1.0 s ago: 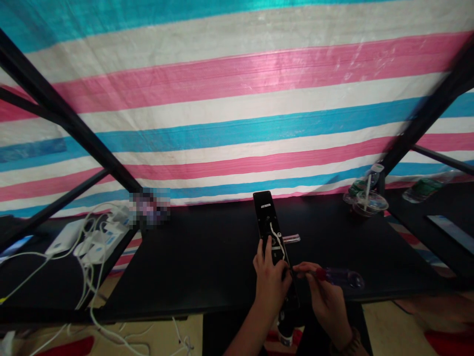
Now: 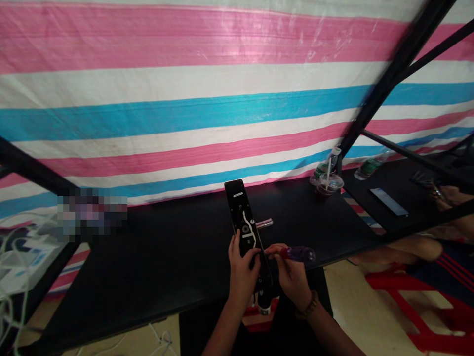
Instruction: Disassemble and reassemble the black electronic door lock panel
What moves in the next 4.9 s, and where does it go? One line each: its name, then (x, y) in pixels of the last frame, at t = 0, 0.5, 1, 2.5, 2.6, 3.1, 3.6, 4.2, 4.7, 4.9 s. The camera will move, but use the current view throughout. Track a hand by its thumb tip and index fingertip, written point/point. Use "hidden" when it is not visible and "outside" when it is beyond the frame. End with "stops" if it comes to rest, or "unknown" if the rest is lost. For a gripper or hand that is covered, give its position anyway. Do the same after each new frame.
screwdriver with purple and red handle: (295, 253) (295, 254) (295, 254) (283, 253) (287, 252) (282, 257) (274, 268) (286, 268) (287, 267) (281, 276)
right hand: (277, 255)/(267, 255) (277, 255)/(268, 255) (276, 256)/(268, 256) (270, 259)/(265, 253) (271, 259)/(265, 255) (271, 261)/(262, 256) (267, 266)/(258, 261) (269, 264)/(262, 258) (271, 266)/(263, 254) (271, 265)/(263, 254)

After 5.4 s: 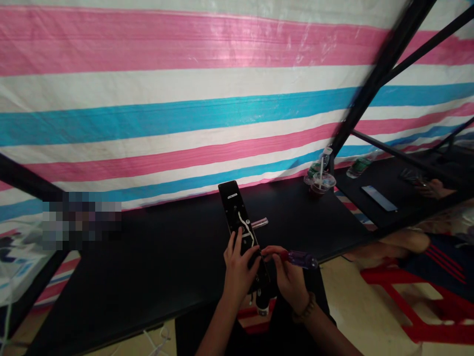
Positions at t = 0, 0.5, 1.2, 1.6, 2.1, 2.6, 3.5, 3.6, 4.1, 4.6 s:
screwdriver with purple and red handle: (297, 258) (301, 261) (298, 260) (275, 243) (273, 249) (275, 250) (271, 246) (267, 241) (271, 246) (283, 234)
right hand: (276, 255)/(266, 254) (277, 256)/(267, 255) (275, 257)/(266, 257) (262, 249)/(260, 248) (262, 252)/(260, 253) (263, 252)/(259, 251) (261, 250)/(259, 250) (262, 250)/(258, 249) (261, 250)/(258, 252) (271, 248)/(263, 244)

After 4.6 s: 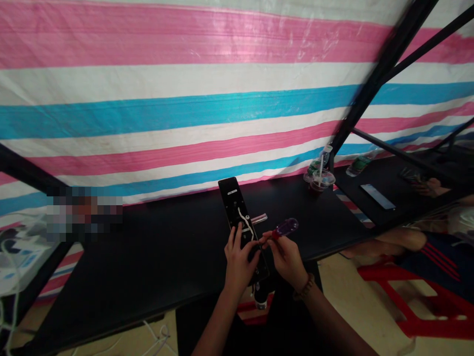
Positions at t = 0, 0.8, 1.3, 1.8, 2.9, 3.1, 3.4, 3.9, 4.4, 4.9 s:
screwdriver with purple and red handle: (282, 229) (271, 237) (279, 230) (283, 231) (272, 247) (276, 245) (267, 241) (274, 246) (275, 244) (279, 252)
right hand: (270, 242)/(262, 239) (266, 245)/(259, 243) (268, 242)/(260, 237) (271, 242)/(262, 235) (264, 249)/(255, 246) (263, 250)/(255, 247) (262, 247)/(256, 251) (263, 251)/(254, 248) stops

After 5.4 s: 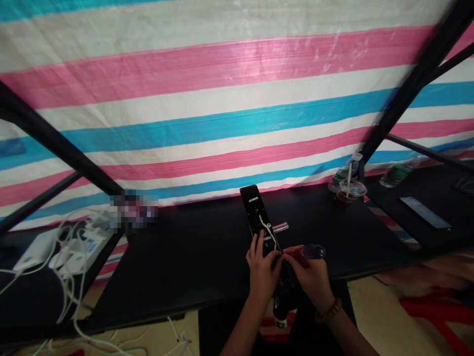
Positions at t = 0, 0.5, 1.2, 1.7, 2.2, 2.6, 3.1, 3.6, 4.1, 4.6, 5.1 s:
screwdriver with purple and red handle: (308, 252) (301, 259) (296, 264) (297, 263) (305, 253) (300, 249) (303, 244) (301, 247) (295, 244) (300, 242) (308, 248)
right hand: (287, 255)/(284, 253) (283, 259)/(278, 256) (284, 262)/(275, 257) (286, 261)/(277, 257) (286, 255)/(282, 254) (285, 255)/(280, 251) (287, 254)/(280, 249) (289, 255)/(281, 250) (286, 254)/(279, 257) (289, 253)/(281, 254) (294, 256)/(284, 255)

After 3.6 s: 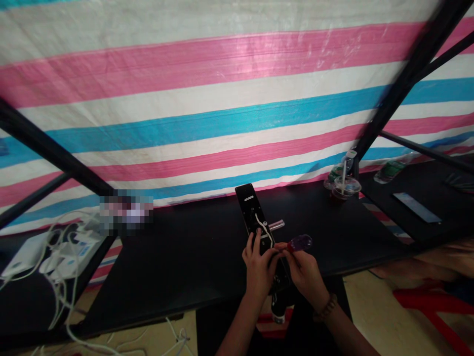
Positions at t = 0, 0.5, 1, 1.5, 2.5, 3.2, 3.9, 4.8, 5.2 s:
screwdriver with purple and red handle: (297, 244) (290, 242) (295, 240) (304, 246) (297, 247) (288, 239) (304, 238) (277, 237) (286, 237)
right hand: (285, 253)/(277, 249) (282, 252)/(275, 255) (285, 251)/(277, 252) (289, 254)/(279, 253) (283, 253)/(277, 254) (283, 250)/(275, 252) (288, 248)/(282, 250) (275, 249)/(270, 251) (281, 244)/(275, 249)

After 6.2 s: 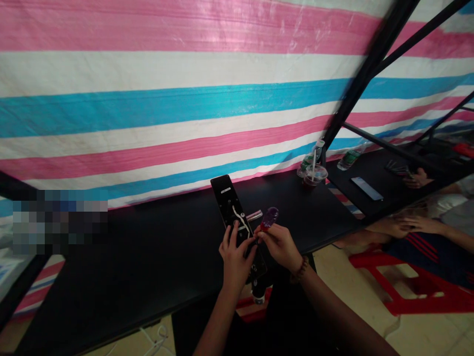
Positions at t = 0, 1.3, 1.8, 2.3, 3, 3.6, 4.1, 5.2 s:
screwdriver with purple and red handle: (267, 221) (255, 226) (254, 231) (272, 248) (300, 266) (272, 246) (282, 237) (278, 242)
right hand: (260, 233)/(255, 239) (251, 239)/(250, 239) (253, 241)/(248, 243) (263, 249)/(254, 246) (270, 252)/(262, 251) (263, 248)/(254, 243) (264, 242)/(257, 243) (263, 246)/(255, 243)

